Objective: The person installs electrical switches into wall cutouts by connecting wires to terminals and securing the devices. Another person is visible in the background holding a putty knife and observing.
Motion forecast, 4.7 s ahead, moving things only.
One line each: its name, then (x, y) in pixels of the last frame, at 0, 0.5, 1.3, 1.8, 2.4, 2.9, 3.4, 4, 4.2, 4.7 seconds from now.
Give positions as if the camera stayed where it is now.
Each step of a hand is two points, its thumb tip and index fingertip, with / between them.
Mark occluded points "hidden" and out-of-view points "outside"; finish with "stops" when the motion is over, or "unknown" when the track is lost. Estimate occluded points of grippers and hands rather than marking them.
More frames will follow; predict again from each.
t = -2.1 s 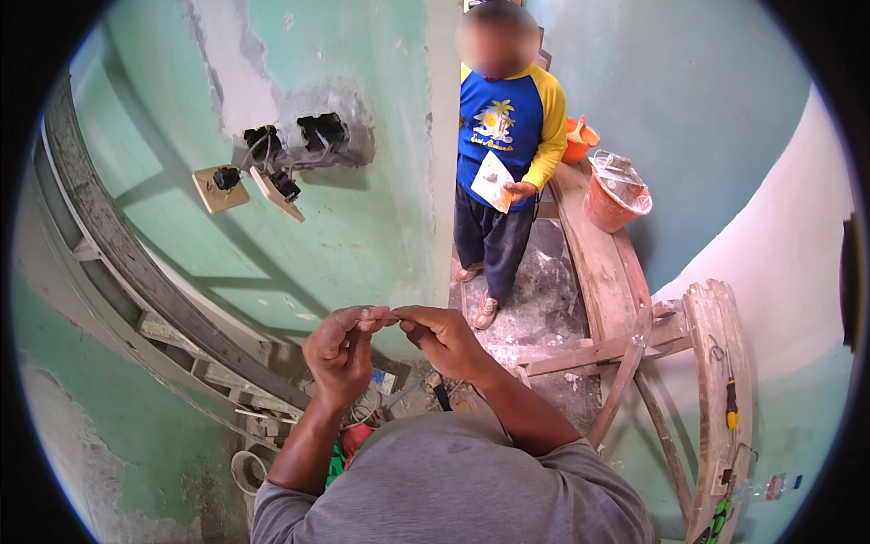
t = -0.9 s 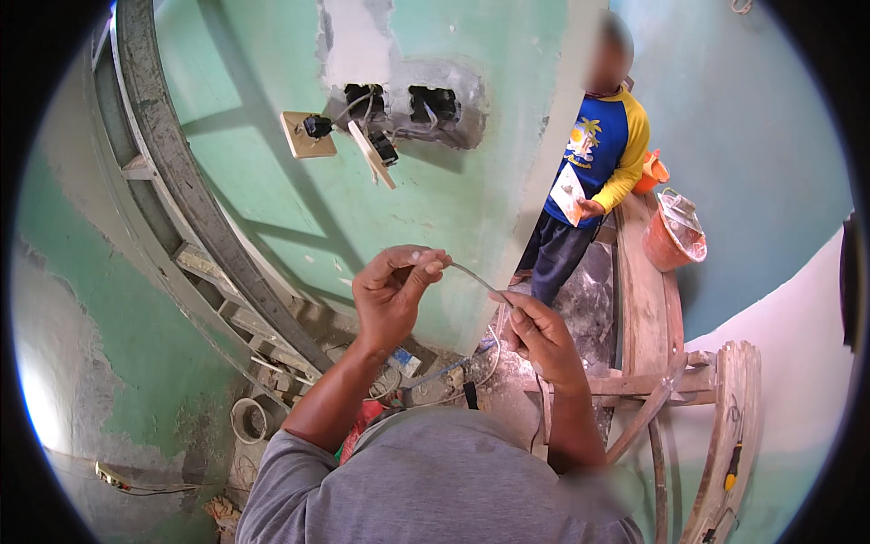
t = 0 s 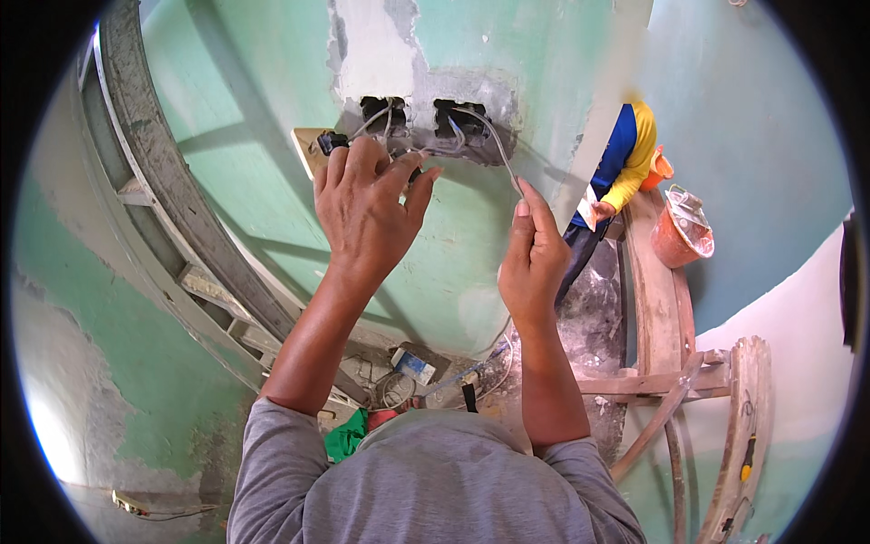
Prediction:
grey electrical wire: (514, 180) (512, 180) (529, 211) (503, 205) (485, 187) (496, 177) (486, 184) (489, 285) (483, 286) hidden
left hand: (428, 176)/(416, 158) (442, 177)/(429, 144) (455, 153)/(445, 150) (468, 142)/(455, 135) (468, 144)/(458, 137) (472, 144)/(463, 138) (473, 145)/(465, 148) (484, 160)/(483, 157) (491, 155)/(490, 154) (516, 157)/(515, 152)
right hand: (523, 206)/(521, 182) (520, 206)/(513, 186) (531, 240)/(529, 216) (504, 238)/(497, 213) (491, 215)/(480, 193) (507, 202)/(492, 183) (501, 204)/(489, 185) (511, 196)/(503, 172) (497, 200)/(498, 186) (512, 219)/(544, 188)

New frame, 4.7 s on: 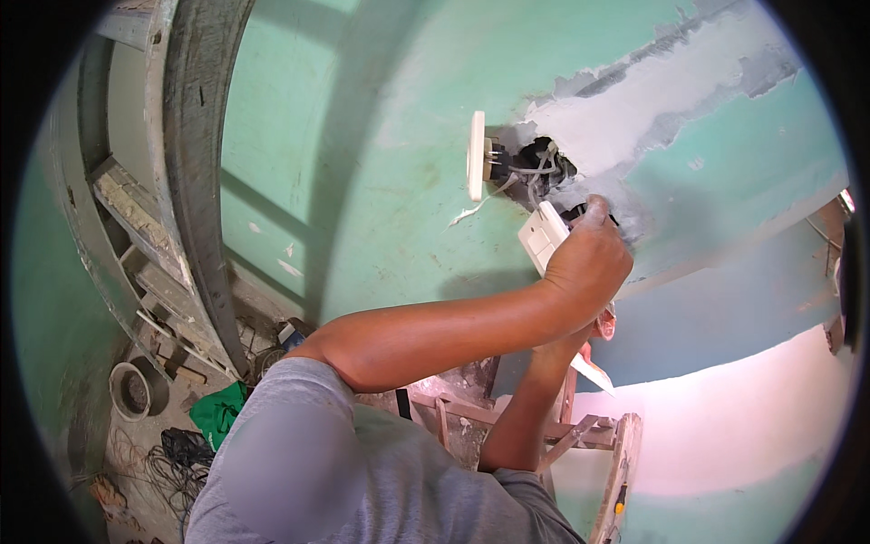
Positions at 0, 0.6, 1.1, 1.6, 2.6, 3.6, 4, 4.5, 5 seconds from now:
grey electrical wire: hidden hidden (507, 370) (501, 374) (490, 381) (534, 338) stops
white double light switch: (544, 238) (544, 238) (544, 238) (544, 238) (544, 238) (573, 249) (558, 254) stops
left hand: (593, 260)/(587, 251) (581, 255)/(574, 246) (589, 254)/(581, 249) (591, 246)/(582, 244) (605, 252)/(599, 246) (568, 278)/(574, 253) (525, 199)/(531, 179) (526, 158)/(531, 160) (537, 161)/(528, 163)
right hand: (535, 288)/(569, 274) (554, 275)/(569, 260) (535, 263)/(550, 250) (545, 259)/(557, 243) (556, 260)/(571, 246) (571, 261)/(571, 237) (565, 263)/(565, 237) (566, 262)/(566, 237) (567, 256)/(569, 236)

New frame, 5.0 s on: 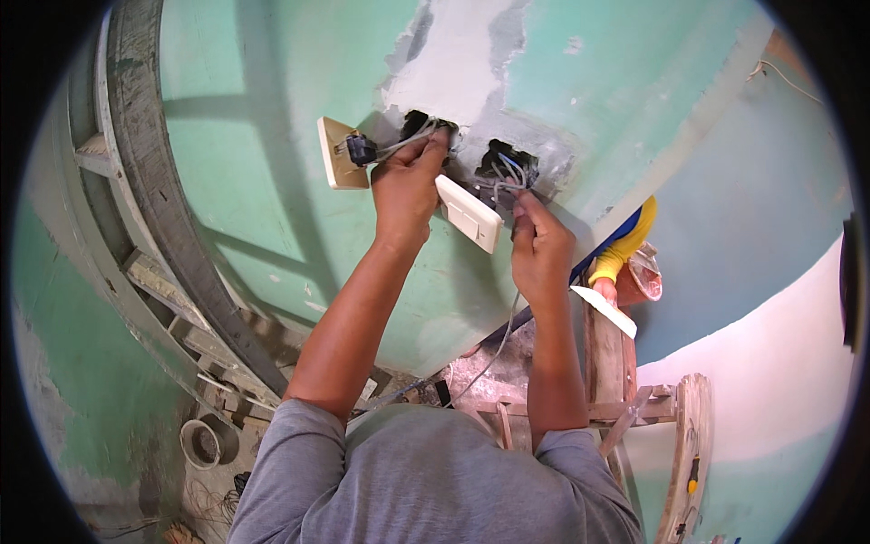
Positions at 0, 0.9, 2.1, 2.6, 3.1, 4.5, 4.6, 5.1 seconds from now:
grey electrical wire: (514, 307) (501, 313) (530, 322) (529, 319) (528, 319) (544, 305) (545, 305) (543, 313)
left hand: (441, 135)/(444, 141) (415, 144)/(412, 140) (415, 155)/(415, 156) (420, 153)/(417, 161) (409, 155)/(405, 160) (434, 149)/(413, 165) stops
right hand: (521, 215)/(515, 194) (512, 217)/(507, 218) (522, 214)/(513, 222) (520, 210)/(513, 220) (518, 207)/(511, 215) (526, 200)/(518, 214) (527, 198)/(521, 210) (525, 205)/(519, 212)

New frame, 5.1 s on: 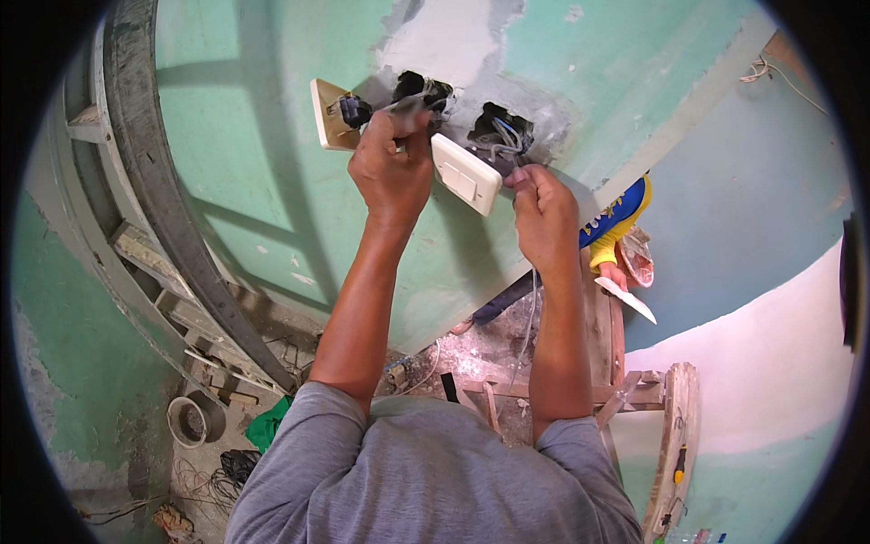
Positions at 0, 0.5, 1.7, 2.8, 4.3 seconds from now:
grey electrical wire: (534, 286) (531, 296) (515, 290) (541, 294) (576, 318)
left hand: (424, 114)/(405, 130) (417, 111)/(397, 130) (412, 114)/(394, 131) (408, 129)/(400, 131) (482, 328)/(488, 322)
right hand: (519, 174)/(512, 182) (506, 177)/(500, 181) (499, 173)/(497, 159) (521, 192)/(508, 176) (643, 335)/(615, 318)

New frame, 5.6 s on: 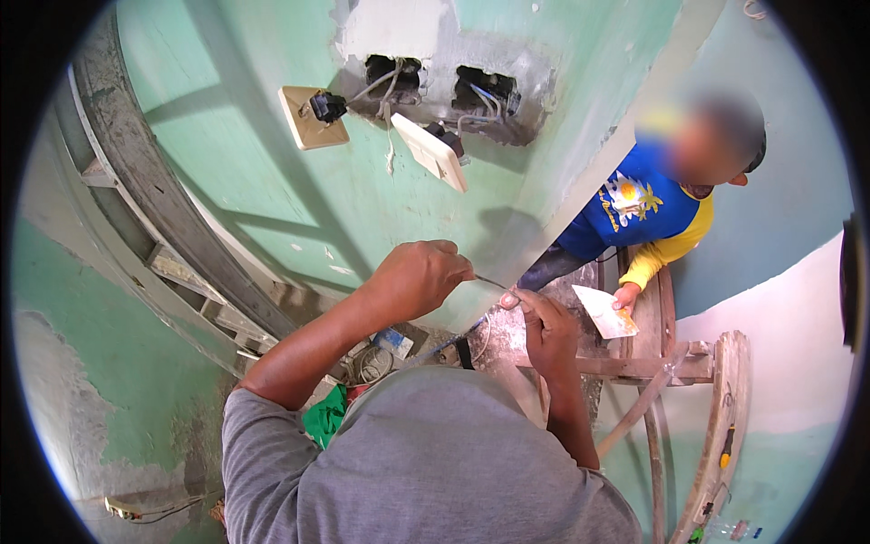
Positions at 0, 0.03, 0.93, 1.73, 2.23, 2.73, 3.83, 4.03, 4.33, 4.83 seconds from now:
grey electrical wire: (495, 284) (494, 281) (543, 174) (544, 144) (542, 306) (552, 308) (541, 133) (566, 273) (557, 282) (558, 275)
white double light switch: (428, 152) (428, 152) (437, 151) (456, 142) (438, 142) (439, 143) (423, 138) (437, 136) (442, 134) (454, 145)
left hand: (464, 280)/(463, 276) (464, 278)/(463, 273) (431, 174)/(419, 135) (458, 161)/(458, 144) (470, 165)/(437, 107) (481, 171)/(431, 80) (473, 171)/(425, 88) (472, 165)/(448, 115) (475, 166)/(453, 115) (467, 166)/(464, 126)
right hand: (527, 306)/(519, 291) (526, 304)/(518, 290) (560, 212)/(556, 183) (565, 174)/(558, 151) (546, 170)/(542, 157) (564, 161)/(558, 145) (550, 173)/(541, 137) (564, 169)/(551, 134) (552, 179)/(545, 148) (551, 169)/(541, 146)

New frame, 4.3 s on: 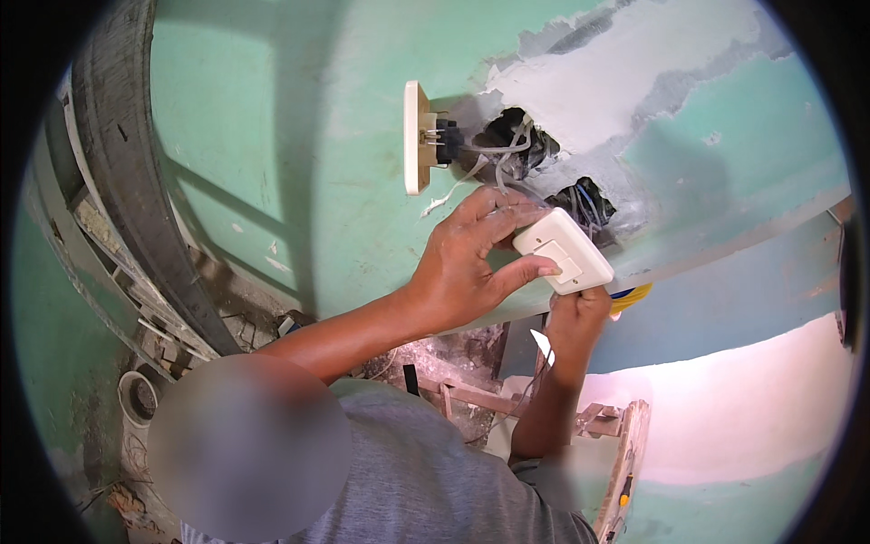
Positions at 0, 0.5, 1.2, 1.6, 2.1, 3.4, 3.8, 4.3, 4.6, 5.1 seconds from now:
grey electrical wire: (545, 364) (552, 361) (505, 312) (486, 346) (481, 332) (535, 346) (543, 340) (531, 362) (529, 354) (522, 363)
white double light switch: (563, 252) (551, 254) (524, 247) (524, 247) (524, 247) (549, 256) (552, 254) (577, 257) (585, 258) (594, 255)
left hand: (544, 267)/(546, 209) (533, 261)/(537, 215) (484, 315)/(499, 281) (443, 333)/(486, 326) (442, 323)/(477, 313) (501, 249)/(505, 217) (505, 249)/(513, 215) (532, 260)/(538, 221) (546, 267)/(552, 225) (562, 267)/(571, 227)
right hand: (567, 274)/(570, 244) (574, 270)/(572, 245) (524, 350)/(519, 328) (497, 372)/(492, 350) (487, 371)/(491, 340) (557, 264)/(549, 231) (552, 244)/(549, 216) (543, 259)/(566, 216) (548, 247)/(566, 215) (552, 253)/(581, 221)

